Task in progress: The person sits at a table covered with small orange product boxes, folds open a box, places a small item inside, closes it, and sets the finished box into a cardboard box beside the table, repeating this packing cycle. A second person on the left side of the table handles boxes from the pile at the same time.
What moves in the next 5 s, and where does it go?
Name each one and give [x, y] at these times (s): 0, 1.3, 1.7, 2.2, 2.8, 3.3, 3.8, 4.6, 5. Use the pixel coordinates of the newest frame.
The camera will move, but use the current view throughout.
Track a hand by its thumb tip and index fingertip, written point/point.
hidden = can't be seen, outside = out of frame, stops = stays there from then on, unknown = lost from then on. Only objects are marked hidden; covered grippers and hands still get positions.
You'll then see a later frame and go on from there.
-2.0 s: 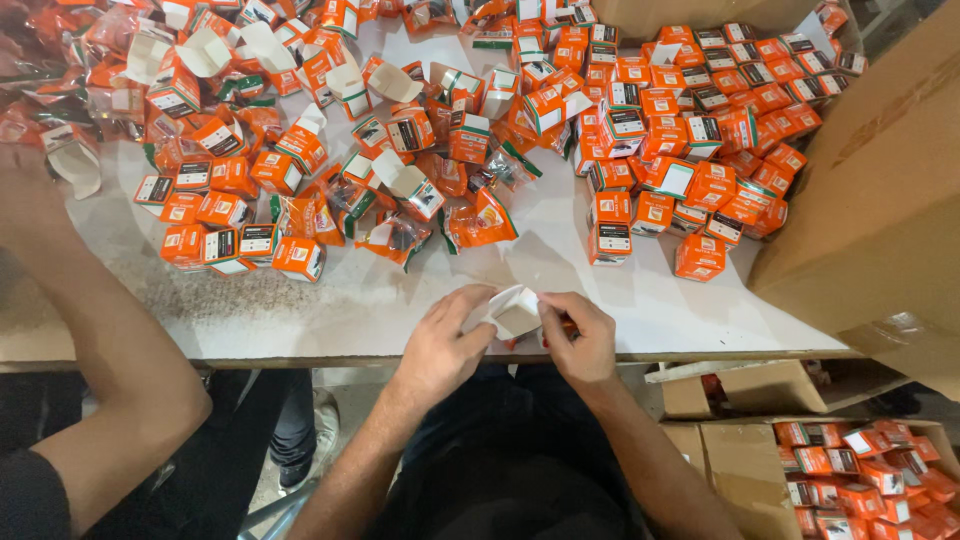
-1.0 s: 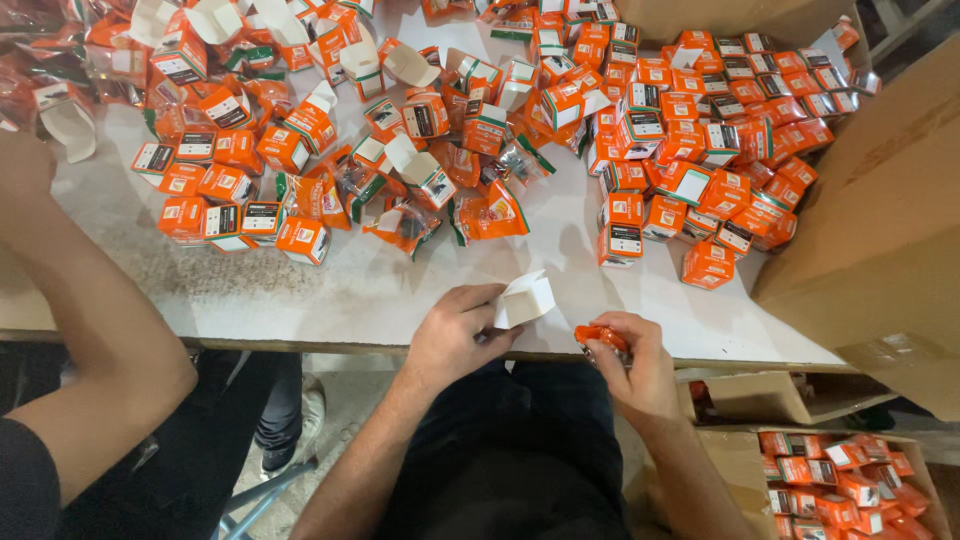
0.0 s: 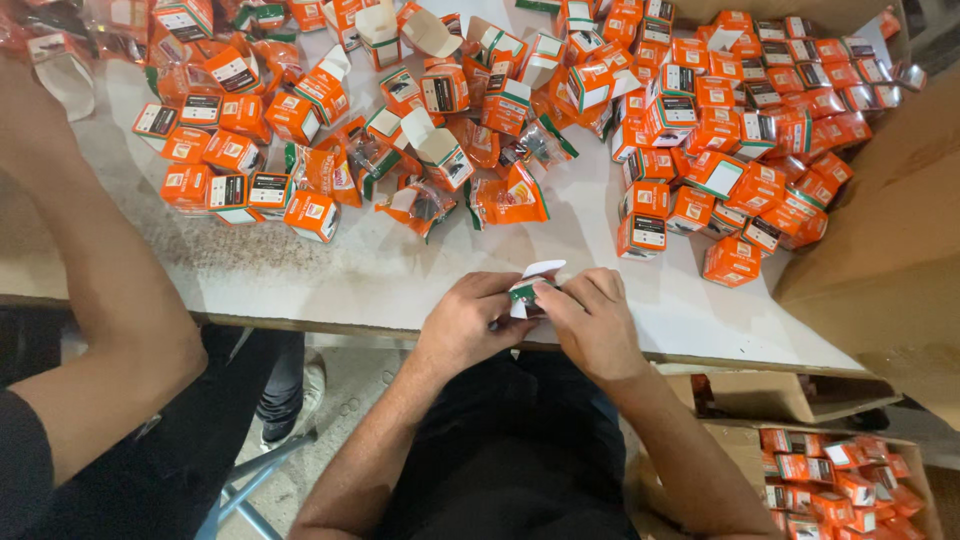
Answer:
small orange product box: [530, 294] [535, 291] [530, 302] [530, 295] [696, 249] stops
small orange product box: [446, 160] [446, 160] [446, 160] [446, 160] [446, 160] [469, 166] [468, 217] [520, 290] [527, 283]
orange and green plastic packet: [418, 204] [418, 204] [418, 204] [418, 204] [420, 206] [513, 302] [541, 308] [562, 303] [558, 307]
left hand: [528, 325]/[515, 306] [519, 324]/[524, 303] [511, 320]/[510, 291] [511, 320]/[513, 307] [418, 249]/[411, 202] [466, 236]/[472, 208] [458, 249]/[443, 229] [497, 318]/[487, 300] [524, 311]/[517, 275]
right hand: [549, 306]/[539, 282] [547, 302]/[554, 267] [535, 325]/[530, 293] [531, 319]/[530, 299] [678, 285]/[695, 257] [498, 326]/[509, 283] [543, 302]/[530, 288] [542, 285]/[550, 279] [545, 333]/[562, 279]

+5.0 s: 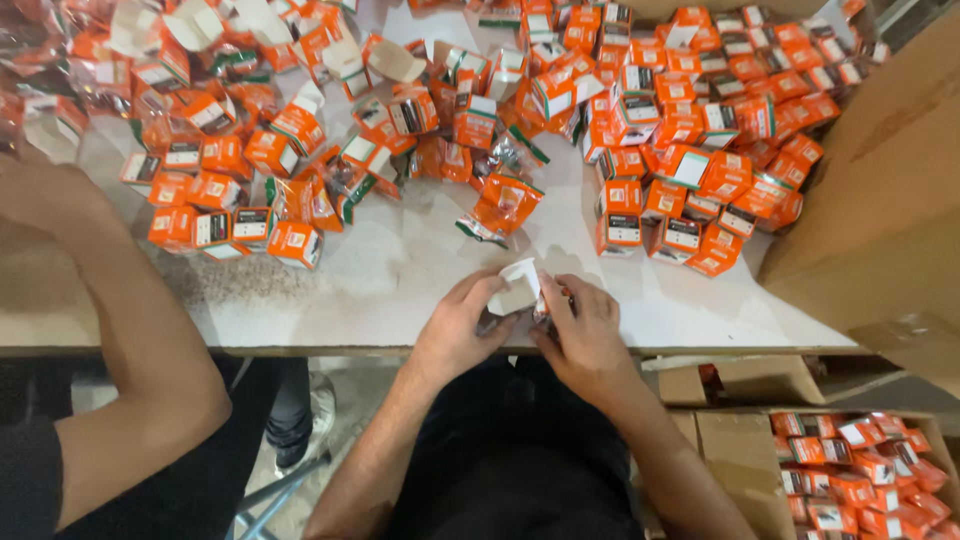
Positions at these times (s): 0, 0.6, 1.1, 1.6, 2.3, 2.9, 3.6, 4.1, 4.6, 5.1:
small orange product box: [514, 289] [522, 306] [530, 298] [531, 292] [530, 303] [530, 308] [553, 298] [797, 125] [775, 153] [775, 153]
orange and green plastic packet: [501, 208] [501, 208] [501, 208] [501, 208] [501, 208] [501, 208] [501, 208] [501, 208] [555, 238] [537, 290]
left hand: [516, 318]/[506, 282] [520, 334]/[527, 282] [527, 334]/[525, 293] [517, 334]/[524, 307] [518, 331]/[515, 312] [519, 333]/[512, 305] [518, 338]/[514, 305] [513, 333]/[508, 304] [511, 282]/[526, 244] [430, 140]/[409, 87]
right hand: [540, 336]/[549, 282] [537, 330]/[538, 293] [539, 319]/[537, 290] [533, 321]/[534, 288] [541, 321]/[543, 285] [531, 323]/[533, 305] [562, 319]/[565, 299] [788, 144]/[804, 131] [547, 269]/[557, 230] [521, 294]/[520, 269]

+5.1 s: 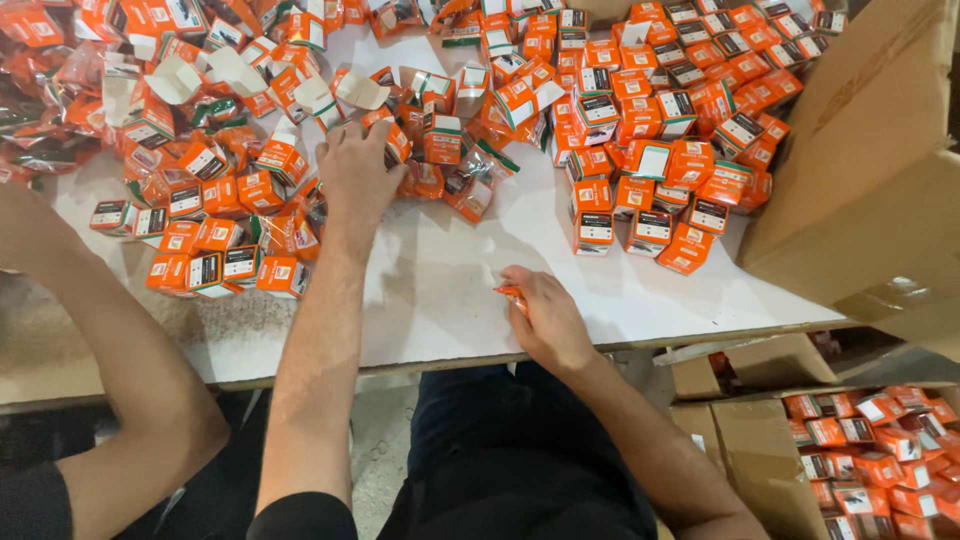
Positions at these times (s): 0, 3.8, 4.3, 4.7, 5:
orange and green plastic packet: [513, 295] [543, 315] [545, 326] [551, 322] [557, 317]
small orange product box: [390, 141] [504, 291] [498, 310] [501, 306] [505, 298]
right hand: [511, 301]/[506, 277] [520, 308]/[530, 292] [526, 309]/[527, 293] [530, 304]/[535, 291] [556, 342]/[570, 293]

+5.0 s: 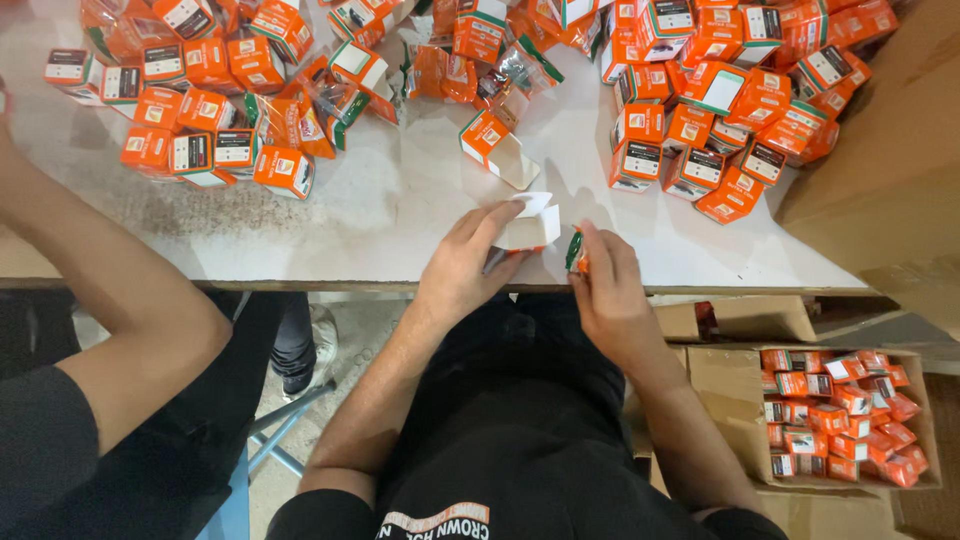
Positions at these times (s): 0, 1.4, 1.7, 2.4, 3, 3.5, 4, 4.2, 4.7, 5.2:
orange and green plastic packet: [578, 252] [529, 229] [535, 226] hidden hidden hidden hidden hidden hidden hidden
small orange product box: [526, 225] [530, 220] [534, 222] [537, 243] [535, 235] [644, 182] [728, 130] stops
small orange product box: [494, 145] [494, 145] [494, 145] [494, 145] [494, 145] [494, 145] [455, 152] [449, 173] [447, 196] [493, 213]
orange and green plastic packet: [518, 79] [518, 79] [518, 79] [518, 79] [518, 79] [518, 79] [518, 79] [501, 84] [514, 205] [534, 212]
left hand: [522, 256]/[517, 202] [518, 252]/[512, 220] [514, 256]/[522, 223] [520, 265]/[512, 244] [517, 266]/[518, 253] [517, 264]/[515, 232] [434, 164]/[471, 115] [439, 184]/[477, 152] [446, 215]/[458, 196] [481, 209]/[481, 187]
right hand: [566, 277]/[592, 228] [529, 256]/[530, 212] [540, 249]/[558, 210] [546, 257]/[539, 221] [540, 261]/[530, 233] [641, 211]/[651, 183] [536, 149]/[533, 122] [478, 110]/[498, 72] [510, 217]/[512, 169] [568, 225]/[548, 205]

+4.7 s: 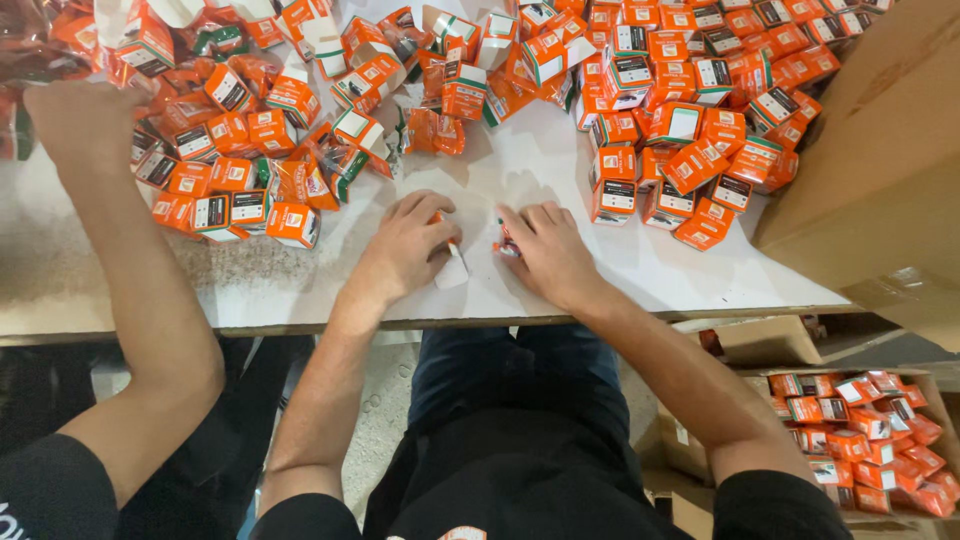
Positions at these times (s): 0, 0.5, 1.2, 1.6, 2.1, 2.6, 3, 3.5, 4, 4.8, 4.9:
small orange product box: [446, 240] [489, 252] [513, 256] [514, 253] [513, 254] [518, 258] [524, 259] [526, 260] [529, 254] [532, 272] [531, 271]
orange and green plastic packet: [507, 245] [525, 250] [553, 259] [557, 233] [571, 252] [528, 266] [530, 260] [526, 264] [532, 260] hidden hidden
left hand: [446, 257]/[456, 240] [477, 250]/[476, 230] [511, 265]/[490, 254] [514, 281]/[500, 253] [511, 286]/[507, 237] [514, 294]/[512, 248] [519, 292]/[514, 252] [518, 296]/[513, 256] [523, 295]/[528, 264] [525, 299]/[513, 270] [520, 297]/[511, 264]
right hand: [505, 256]/[504, 212] [560, 261]/[540, 243] [534, 247]/[544, 239] [533, 259]/[559, 203] [534, 270]/[580, 231] [516, 289]/[523, 241] [529, 270]/[535, 243] [528, 280]/[526, 255] [541, 282]/[542, 257] [546, 293]/[536, 259] [539, 301]/[535, 265]

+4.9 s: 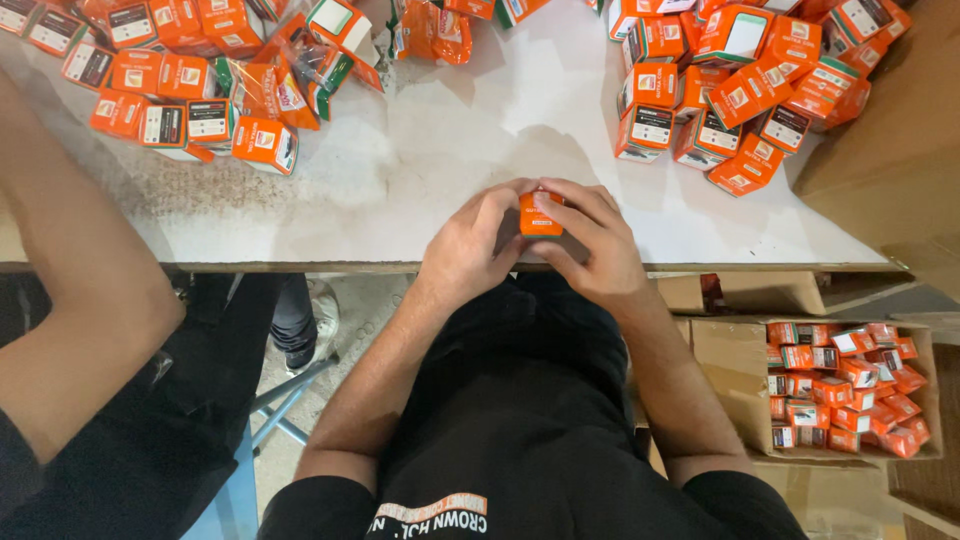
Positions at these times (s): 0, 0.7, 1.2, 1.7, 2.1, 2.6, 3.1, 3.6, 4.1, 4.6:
small orange product box: [542, 213] [538, 214] [563, 158] [653, 117] stops
orange and green plastic packet: [435, 35] [435, 35] [435, 35] [435, 35] [420, 38] [528, 165] [581, 153] [600, 148] [584, 180] [555, 186]
small orange product box: [470, 6] [470, 6] [470, 6] [470, 6] [470, 6] outside [505, 109] [540, 159] [551, 170] [546, 190]
small orange product box: [643, 132] [643, 132] [643, 132] [681, 123] stops
left hand: [523, 238]/[517, 201] [520, 245]/[518, 237] [542, 185]/[542, 158] [658, 152]/[657, 85] [468, 74]/[469, 46] [480, 34]/outside [496, 152]/[496, 124] [519, 173]/[526, 150] [535, 203]/[531, 163] [539, 222]/[546, 147]
right hand: [544, 242]/[543, 203] [551, 242]/[541, 210] [570, 194]/[575, 163] [688, 152]/[778, 96] [652, 187]/[657, 169] [497, 193]/[494, 130] [559, 144]/[566, 162] [573, 129]/[585, 109] [564, 187]/[582, 138] [563, 199]/[571, 170]

